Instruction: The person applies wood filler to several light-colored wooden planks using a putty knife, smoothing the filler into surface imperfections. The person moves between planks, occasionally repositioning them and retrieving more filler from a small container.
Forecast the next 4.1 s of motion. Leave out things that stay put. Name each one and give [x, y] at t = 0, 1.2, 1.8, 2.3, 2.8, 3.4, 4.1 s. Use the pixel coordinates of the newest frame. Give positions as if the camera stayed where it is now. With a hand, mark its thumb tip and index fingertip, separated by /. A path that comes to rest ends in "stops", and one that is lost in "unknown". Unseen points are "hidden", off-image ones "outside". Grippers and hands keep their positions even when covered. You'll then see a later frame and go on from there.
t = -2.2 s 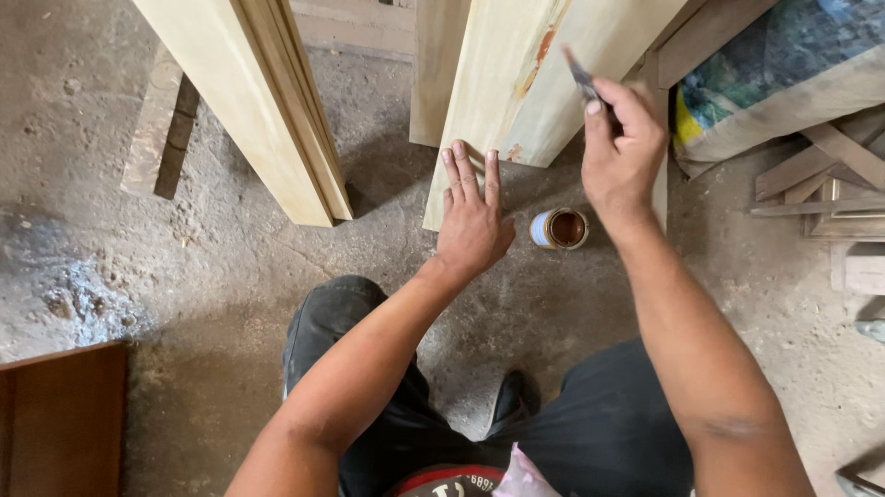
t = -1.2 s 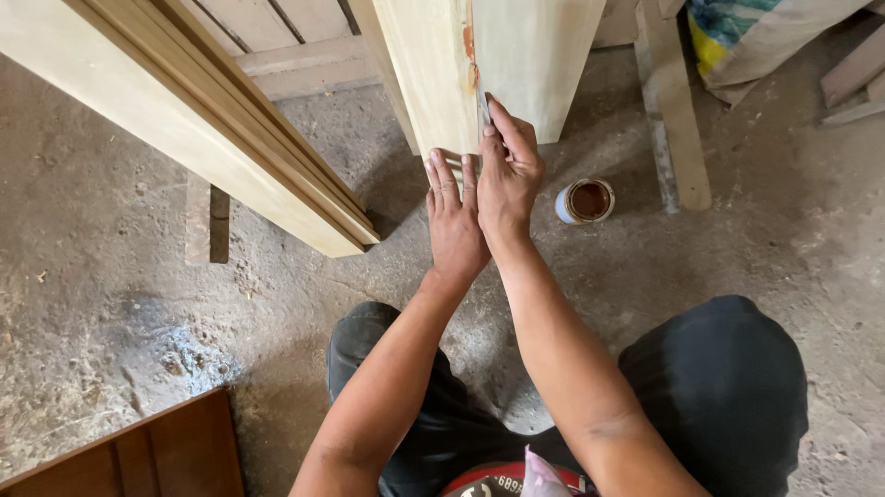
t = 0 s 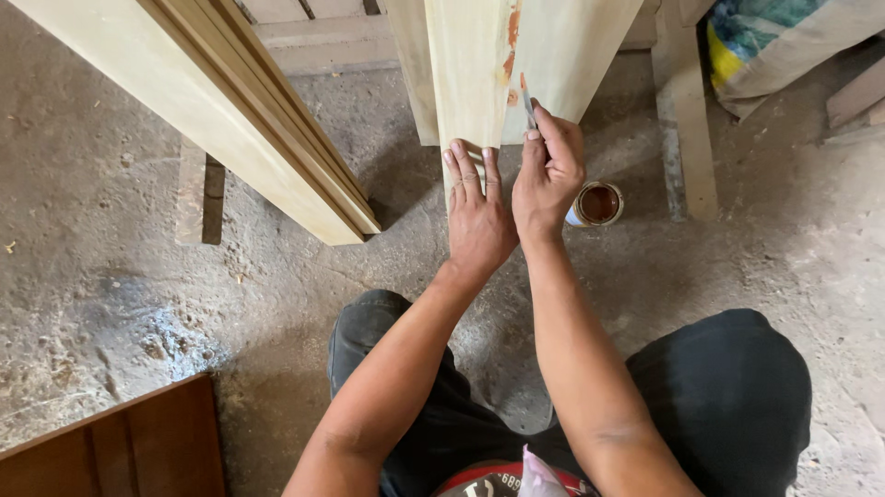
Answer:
putty knife with dark handle: [531, 113] [564, 83] [547, 92] [571, 105] [569, 105] [617, 82] [628, 139]
narrow pale plank with filler spots: [470, 83] [479, 76] outside outside outside outside [502, 18]
left hand: [511, 199]/[482, 151] [513, 203]/[483, 150] [499, 181]/[434, 140] [506, 167]/[426, 138] [500, 172]/[421, 138] [441, 168]/[426, 160] [463, 149]/[440, 137]
right hand: [533, 130]/[531, 106] [568, 94]/[539, 71] [566, 110]/[541, 88] [591, 117]/[568, 93] [595, 123]/[571, 99] [636, 100]/[616, 72] [653, 139]/[641, 125]

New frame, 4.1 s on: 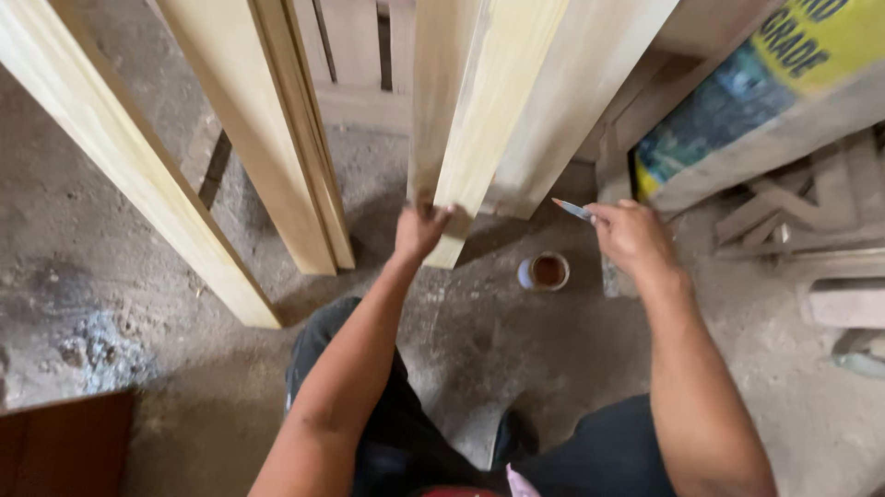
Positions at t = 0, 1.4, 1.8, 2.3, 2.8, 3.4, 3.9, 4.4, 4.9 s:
putty knife with dark handle: [581, 213] [475, 248] [464, 245] [461, 248] [468, 255] [466, 256] [477, 230] [487, 216] [572, 253]
narrow pale plank with filler spots: [495, 110] [455, 196] [455, 194] [463, 191] [462, 194] [463, 194] [461, 187] [467, 176] [476, 164]
left hand: [450, 201]/[430, 189] [402, 182]/[378, 168] [403, 182]/[379, 173] [407, 184]/[390, 179] [409, 184]/[400, 183] [413, 183]/[405, 187] [410, 179]/[392, 167] [414, 183]/[398, 172] [457, 196]/[429, 184]
right hand: [599, 215]/[591, 204] [494, 259]/[485, 249] [458, 255]/[446, 244] [457, 254]/[443, 241] [459, 264]/[450, 250] [456, 265]/[450, 256] [489, 247]/[469, 231] [499, 234]/[478, 215] [585, 260]/[576, 254]

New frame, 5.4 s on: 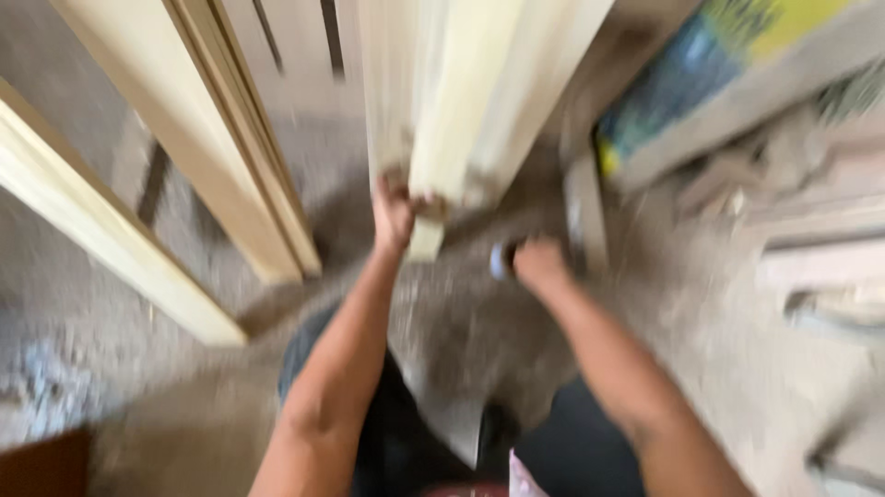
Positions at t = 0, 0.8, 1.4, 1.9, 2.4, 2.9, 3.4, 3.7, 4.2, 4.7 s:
putty knife with dark handle: [597, 214] outside outside outside outside outside hidden hidden hidden hidden
narrow pale plank with filler spots: [459, 110] outside outside outside outside outside outside outside hidden hidden
left hand: [428, 193]/[396, 164] outside/[482, 411] unknown
right hand: [526, 255]/[531, 255] outside outside outside outside outside unknown

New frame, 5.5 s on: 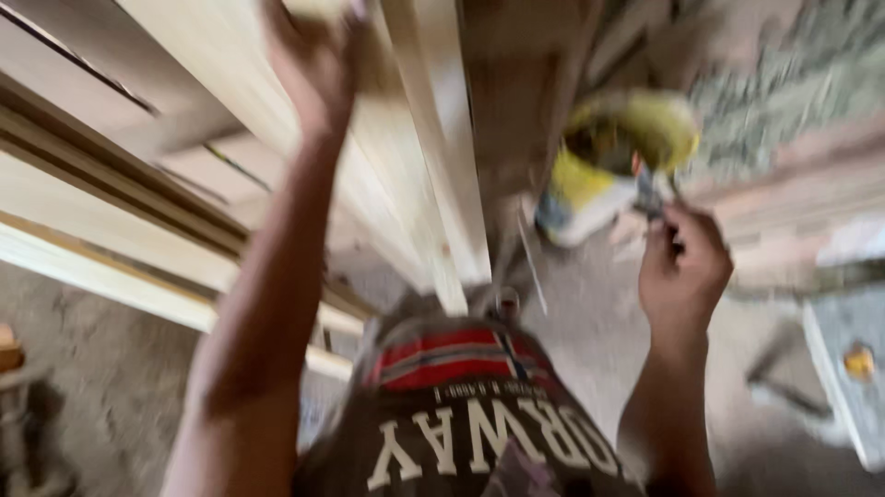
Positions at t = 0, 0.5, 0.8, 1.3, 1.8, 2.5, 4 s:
putty knife with dark handle: [650, 196] [672, 269] [675, 284] [618, 250] [504, 262] [455, 362] [530, 309]
narrow pale plank with filler spots: [394, 124] [508, 201] [532, 154] [524, 110] stops
narrow pale wooden plank: [138, 293] [138, 293] [138, 293] [138, 293] [138, 293] [160, 253] [342, 162]
left hand: [366, 28]/[308, 13] [458, 154]/[425, 137] [496, 100]/[462, 79] [464, 130]/[437, 100] [265, 314]/[203, 310] [122, 266]/[34, 278] [312, 137]/[246, 130]
right hand: [660, 219]/[665, 203] [680, 292]/[676, 281] [687, 298]/[688, 285] [634, 272]/[633, 256] [523, 277]/[517, 258] [469, 382]/[470, 361] [538, 329]/[538, 307]

